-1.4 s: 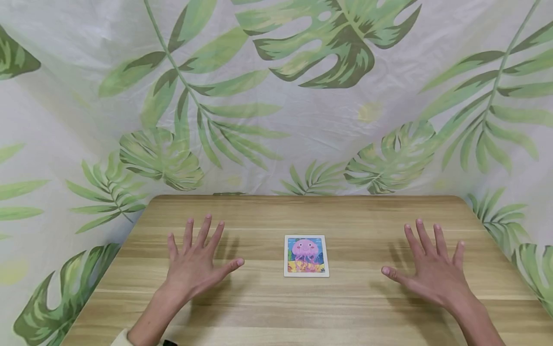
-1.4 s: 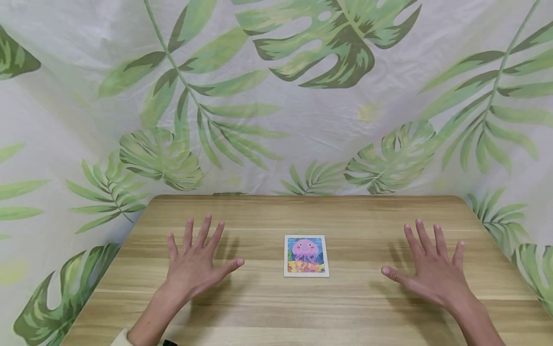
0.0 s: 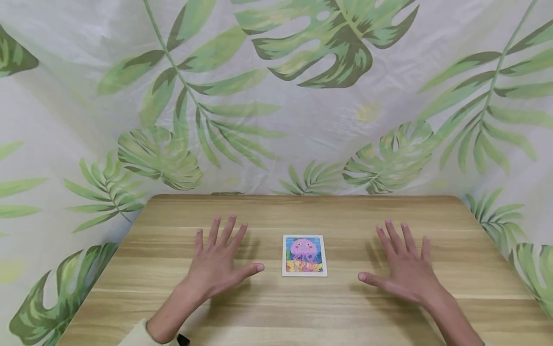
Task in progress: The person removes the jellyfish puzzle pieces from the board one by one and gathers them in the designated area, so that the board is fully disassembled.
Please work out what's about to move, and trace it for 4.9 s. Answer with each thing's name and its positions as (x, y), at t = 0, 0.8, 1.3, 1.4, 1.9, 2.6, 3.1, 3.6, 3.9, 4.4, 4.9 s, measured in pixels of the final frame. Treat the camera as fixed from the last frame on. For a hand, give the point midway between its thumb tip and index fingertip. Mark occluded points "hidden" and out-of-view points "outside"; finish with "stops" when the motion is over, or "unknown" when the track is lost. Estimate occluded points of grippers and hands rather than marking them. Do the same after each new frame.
left hand: (244, 242) (266, 250) (277, 260) stops
right hand: (358, 248) (324, 246) (305, 241) (303, 241) (291, 240) (283, 239) (283, 241) (283, 241) (283, 241) (284, 240) (284, 237)

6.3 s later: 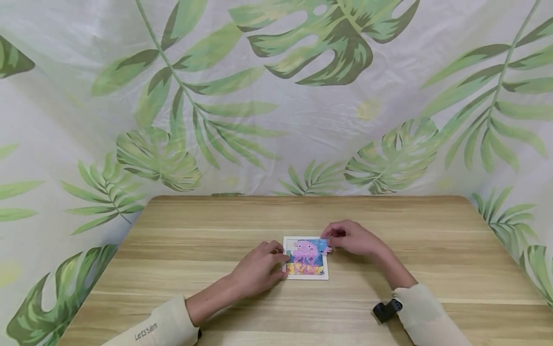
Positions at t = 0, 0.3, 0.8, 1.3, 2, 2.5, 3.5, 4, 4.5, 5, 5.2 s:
blue and pink corner puzzle piece: (323, 246) (338, 247) (343, 246) (339, 243) stops
right hand: (314, 240) (326, 240) (332, 239) (328, 236) (327, 240) (324, 238) (301, 240) (295, 243) stops

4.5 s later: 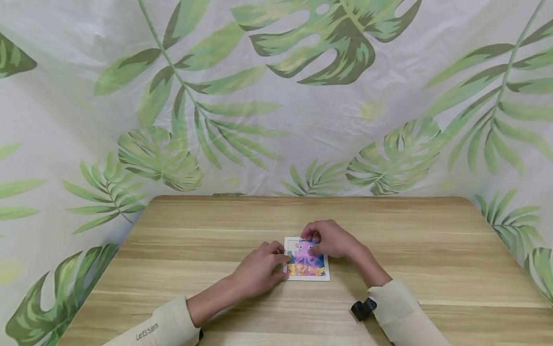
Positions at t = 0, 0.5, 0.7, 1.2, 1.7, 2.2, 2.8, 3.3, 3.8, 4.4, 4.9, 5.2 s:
pink jellyfish head puzzle piece: (305, 246) (305, 246) (305, 245) (305, 245) (303, 246) (303, 246) (307, 246) (325, 245) (345, 244) (357, 246) stops
right hand: (296, 245) (295, 246) (295, 246) (295, 246) (295, 240) (294, 241) (298, 238) (316, 237) (334, 238) (344, 240) stops

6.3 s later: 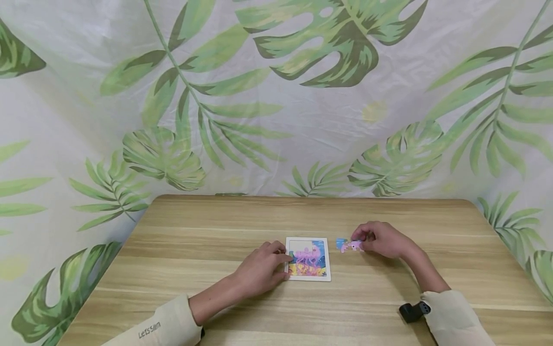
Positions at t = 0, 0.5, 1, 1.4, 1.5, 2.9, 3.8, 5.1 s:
blue corner puzzle piece with pink tab: (320, 246) (320, 246) (320, 246) (320, 246) (320, 246) (319, 245) (319, 246) (334, 248)
right hand: (344, 242) (336, 239) (322, 239) (313, 241) (312, 242) (307, 246) (308, 240) (322, 240)

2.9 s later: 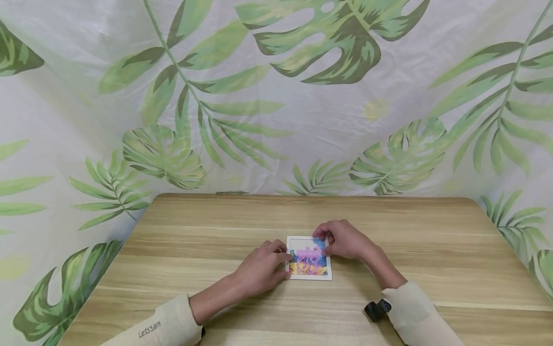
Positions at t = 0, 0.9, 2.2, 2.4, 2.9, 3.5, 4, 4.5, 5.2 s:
blue corner puzzle piece with pink tab: (320, 244) (320, 245) (335, 247) (341, 247) (360, 249) (378, 249) (375, 247) stops
right hand: (308, 245) (309, 239) (323, 239) (329, 240) (348, 242) (363, 243) stops

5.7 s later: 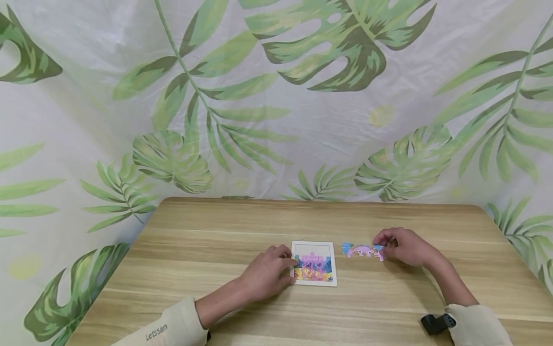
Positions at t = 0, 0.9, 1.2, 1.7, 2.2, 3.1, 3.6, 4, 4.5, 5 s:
left hand: (286, 270) (286, 270) (286, 272) (284, 277) (284, 282) (284, 288) stops
right hand: (366, 249) (365, 248) (360, 247) (340, 248) (317, 251) (294, 257) (295, 258) (294, 256) stops

